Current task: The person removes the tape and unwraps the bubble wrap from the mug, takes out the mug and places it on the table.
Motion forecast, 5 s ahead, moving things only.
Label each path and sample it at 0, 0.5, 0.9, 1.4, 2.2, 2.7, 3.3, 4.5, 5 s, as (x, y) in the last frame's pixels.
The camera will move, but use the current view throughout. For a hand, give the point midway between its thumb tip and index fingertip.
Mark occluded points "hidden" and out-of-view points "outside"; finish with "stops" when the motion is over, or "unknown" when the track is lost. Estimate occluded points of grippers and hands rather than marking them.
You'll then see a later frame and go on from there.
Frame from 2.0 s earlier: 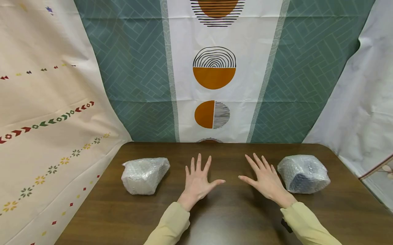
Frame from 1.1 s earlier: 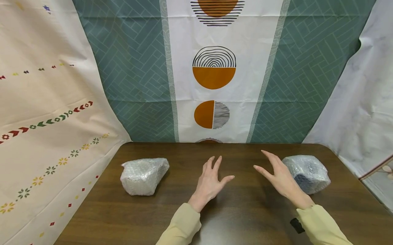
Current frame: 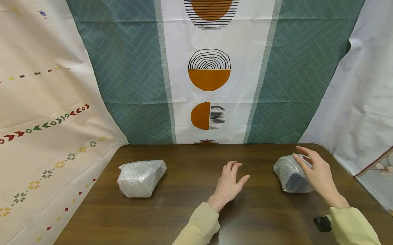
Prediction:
dark mug in bubble wrap: (295, 174) (295, 174) (295, 174) (295, 174) (297, 172) (297, 173) (292, 173) (280, 173) (274, 174)
left hand: (244, 171) (257, 175) (266, 178) (275, 177) (286, 179) (289, 182) (283, 182) (269, 179) (266, 180)
right hand: (295, 153) (317, 155) (324, 161) (319, 166) (316, 168) (314, 169) (308, 170) (293, 171) (286, 171)

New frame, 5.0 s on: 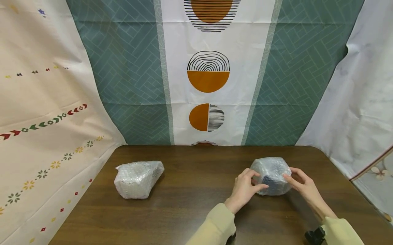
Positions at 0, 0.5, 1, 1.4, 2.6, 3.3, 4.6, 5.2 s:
dark mug in bubble wrap: (271, 176) (264, 177) (257, 177) (251, 177) (234, 176) (230, 176) stops
left hand: (263, 182) (255, 181) (247, 181) (241, 180) (222, 179) (215, 179) (217, 169) (217, 171)
right hand: (284, 173) (276, 173) (269, 174) (263, 174) (244, 175) (244, 170) (240, 171) (240, 169)

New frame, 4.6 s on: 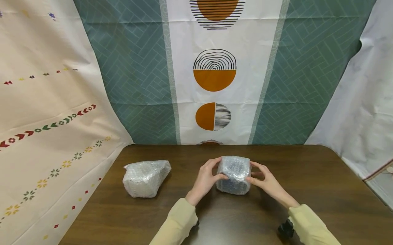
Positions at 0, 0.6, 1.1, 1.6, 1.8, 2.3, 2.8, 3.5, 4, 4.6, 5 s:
left hand: (224, 168) (224, 171) (222, 168) (219, 166) (218, 165) (217, 165) (217, 165) (216, 165) (217, 165) (215, 165) (211, 169)
right hand: (248, 171) (247, 168) (246, 171) (246, 173) (246, 174) (245, 175) (247, 172) (239, 165) (236, 165) stops

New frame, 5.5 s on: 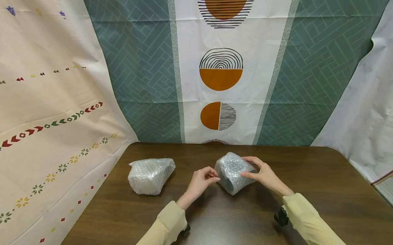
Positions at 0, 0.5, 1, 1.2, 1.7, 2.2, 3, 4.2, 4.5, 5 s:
left hand: (217, 178) (221, 185) (224, 185) (224, 184) (223, 184) (223, 187) (224, 185) (220, 170) (219, 169) (211, 169)

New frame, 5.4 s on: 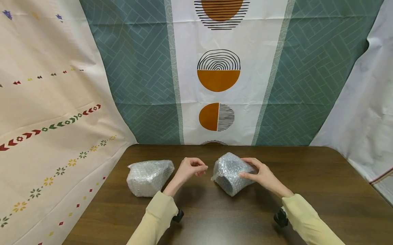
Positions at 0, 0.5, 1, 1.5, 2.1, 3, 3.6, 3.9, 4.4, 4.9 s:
left hand: (205, 169) (209, 167) (213, 165) (217, 164) (219, 166) (221, 166) stops
right hand: (240, 167) (239, 167) (239, 167) (239, 168) (240, 167) (241, 168) (244, 163) (246, 162) (252, 160) (259, 158)

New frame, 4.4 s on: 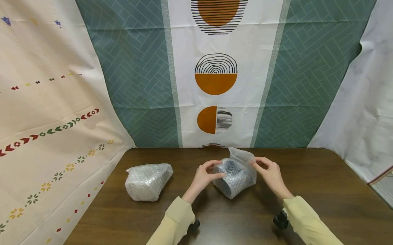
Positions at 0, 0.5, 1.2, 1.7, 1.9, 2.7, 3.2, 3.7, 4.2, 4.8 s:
right hand: (250, 162) (258, 161) (265, 162) (263, 165) (262, 167) (259, 165) (251, 167) (243, 173) (242, 175) (242, 176)

